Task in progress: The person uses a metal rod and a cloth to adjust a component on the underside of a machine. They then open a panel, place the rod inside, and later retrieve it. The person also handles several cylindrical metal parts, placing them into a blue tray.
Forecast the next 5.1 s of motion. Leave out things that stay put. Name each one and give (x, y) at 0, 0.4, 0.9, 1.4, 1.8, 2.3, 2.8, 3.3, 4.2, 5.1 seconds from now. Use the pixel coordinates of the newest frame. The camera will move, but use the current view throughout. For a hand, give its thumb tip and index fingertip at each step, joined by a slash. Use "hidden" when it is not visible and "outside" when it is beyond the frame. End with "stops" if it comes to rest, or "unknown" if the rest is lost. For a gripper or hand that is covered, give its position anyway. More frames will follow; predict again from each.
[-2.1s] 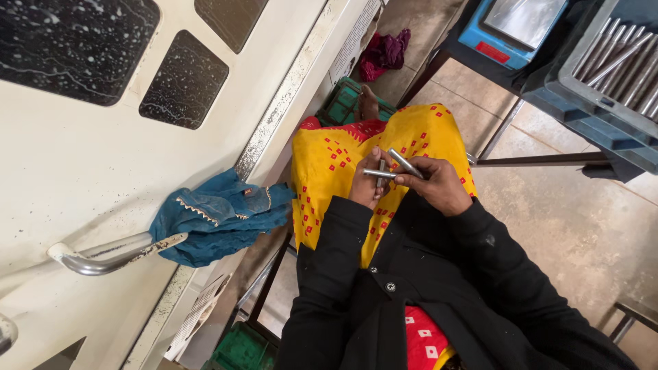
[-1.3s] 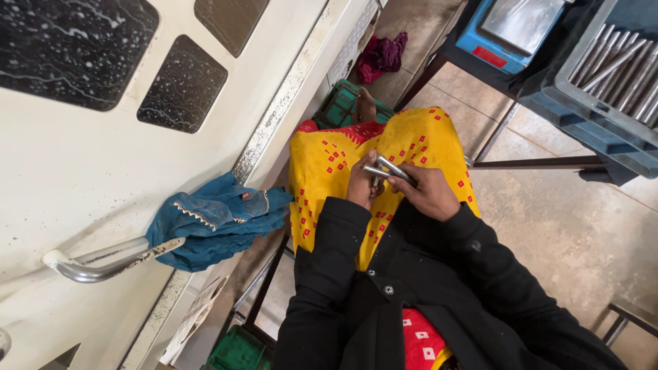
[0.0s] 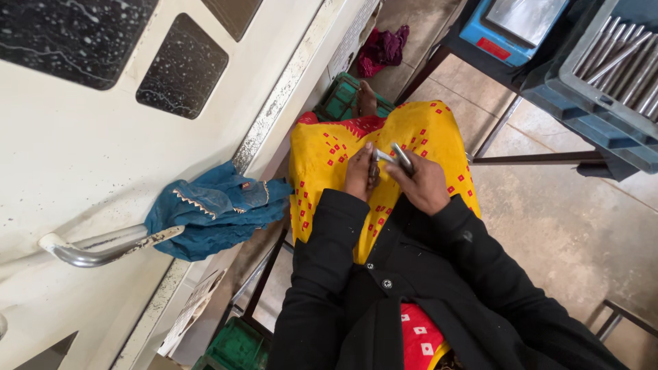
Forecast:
pair of shiny metal rods: (400, 160) (385, 163) (389, 165) (386, 166) (394, 167) (394, 164) (404, 163) outside outside outside
right hand: (388, 171)/(396, 162) (388, 172)/(389, 162) (379, 178)/(392, 167) (386, 175)/(391, 167) (378, 179)/(391, 163) (388, 173)/(388, 163) (396, 167)/(402, 162) outside outside (618, 34)/(633, 35)

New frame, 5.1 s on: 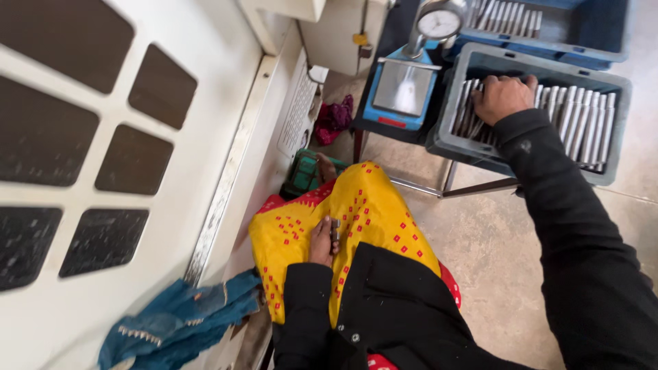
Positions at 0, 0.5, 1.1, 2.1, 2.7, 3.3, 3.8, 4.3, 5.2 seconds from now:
flat metal gauge plate with hole: (335, 232) (353, 189) (388, 101) (379, 98) stops
dark stepped metal rod: hidden hidden hidden hidden hidden hidden (490, 108) (506, 156) (282, 277)
dark stepped metal rod: hidden hidden hidden hidden hidden hidden (496, 111) (505, 150) (287, 269)
left hand: (326, 217)/(336, 224) (351, 190)/(349, 178) (390, 103)/(376, 82) (304, 218)/(306, 211) (282, 232)/(286, 224) (165, 368)/(172, 335) (165, 344)/(163, 321) (249, 275)/(254, 267) (264, 265)/(267, 251)
right hand: (476, 91)/(489, 88) (479, 101)/(493, 81) (475, 107)/(493, 83) (493, 90)/(512, 72) (467, 91)/(485, 75) (481, 93)/(485, 74) (492, 94)/(496, 72) (528, 138)/(519, 154) (323, 280)/(317, 259)

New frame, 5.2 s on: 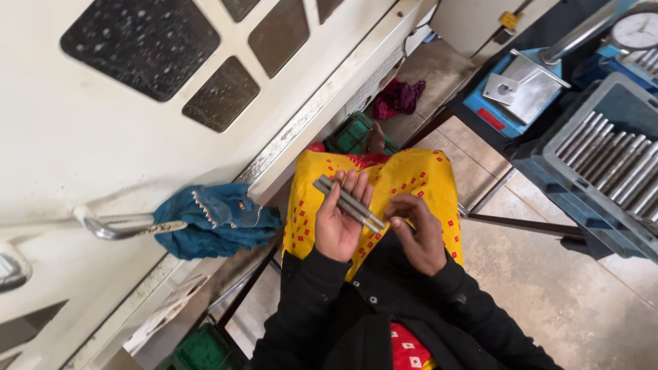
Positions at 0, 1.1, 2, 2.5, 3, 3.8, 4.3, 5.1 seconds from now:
dark stepped metal rod: (345, 207) (356, 214) (306, 262) (160, 318) outside outside outside outside
dark stepped metal rod: (353, 201) (364, 208) (426, 235) (371, 264) (311, 262) (64, 282) (44, 294) (47, 289)
left hand: (334, 189)/(342, 177) (346, 193)/(356, 187) (289, 259)/(330, 253) (124, 333)/(167, 271) outside/(43, 326) outside/(26, 325) outside/(28, 321) outside/(16, 324)
right hand: (388, 224)/(391, 204) (391, 243)/(391, 218) (396, 235)/(391, 224) (353, 266)/(343, 257) (298, 276)/(291, 251) (47, 320)/(39, 282) (10, 329)/(12, 305) (12, 313)/(9, 306)

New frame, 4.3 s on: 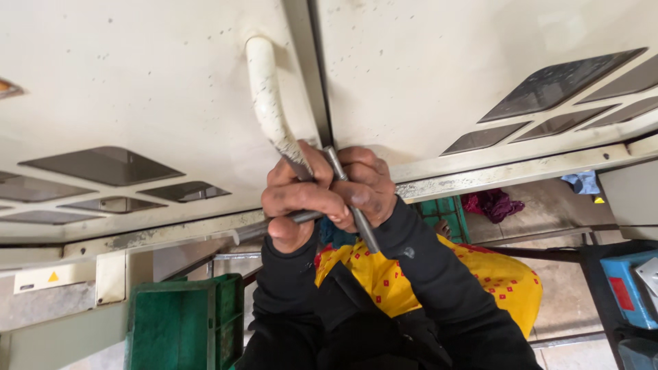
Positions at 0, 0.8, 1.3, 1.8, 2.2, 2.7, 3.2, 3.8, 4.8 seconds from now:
dark stepped metal rod: (283, 224) (298, 210) (277, 226) (281, 214) stops
left hand: (265, 243)/(341, 209) (260, 236)/(339, 207) (277, 240)/(346, 214) (274, 221)/(345, 196) (268, 225)/(338, 195) (271, 222)/(339, 194) (274, 228)/(341, 199) (260, 223)/(338, 197) (259, 226)/(343, 193)
right hand: (316, 202)/(329, 190) (314, 191)/(322, 187) (309, 201)/(326, 190) (327, 193)/(336, 183) (320, 192)/(327, 182) (322, 194)/(328, 184) (321, 196)/(330, 186) (321, 197)/(332, 184) (332, 201)/(338, 180)

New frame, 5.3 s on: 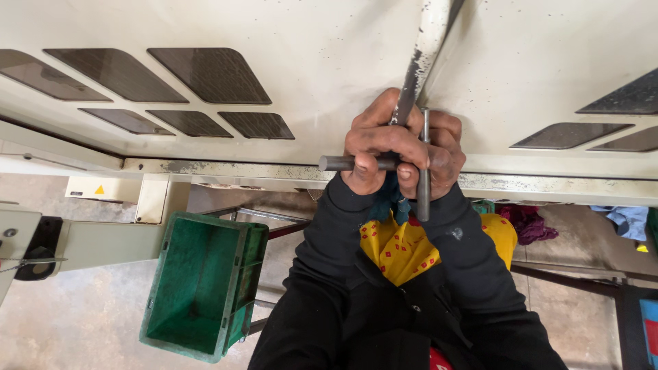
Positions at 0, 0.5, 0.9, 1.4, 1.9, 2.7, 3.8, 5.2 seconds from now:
left hand: (353, 165)/(424, 158) (356, 162)/(425, 156) (353, 163)/(424, 155) (351, 164)/(423, 156) (348, 165)/(426, 155) (337, 144)/(420, 166) (349, 139)/(415, 167) (293, 155)/(394, 170)
right hand: (400, 163)/(406, 147) (399, 164)/(404, 148) (396, 163)/(404, 148) (394, 161)/(403, 148) (396, 161)/(402, 147) (398, 184)/(411, 153) (396, 176)/(411, 157) (391, 188)/(402, 158)

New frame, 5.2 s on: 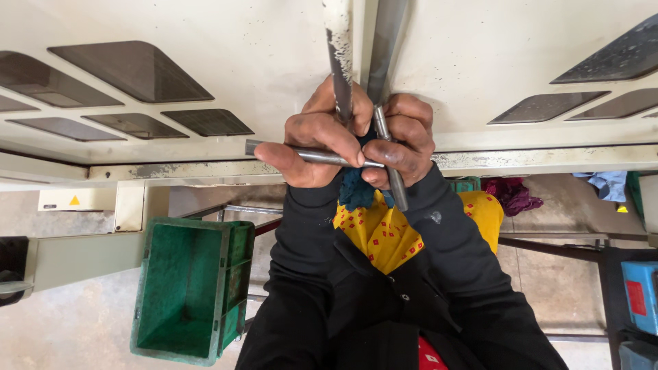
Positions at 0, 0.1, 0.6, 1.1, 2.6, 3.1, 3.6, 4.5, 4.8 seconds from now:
left hand: (245, 158)/(354, 162) (241, 151)/(350, 158) (245, 154)/(355, 156) (247, 156)/(356, 158) (257, 154)/(361, 154) (258, 155)/(362, 153) (254, 159)/(362, 153) (259, 161)/(367, 153) (258, 161)/(368, 154)
right hand: (358, 180)/(367, 147) (354, 178)/(366, 147) (348, 148)/(364, 145) (343, 150)/(361, 144) (350, 163)/(363, 149) (346, 156)/(361, 145) (345, 157)/(361, 145) (342, 147)/(365, 145) (339, 146)/(364, 145)

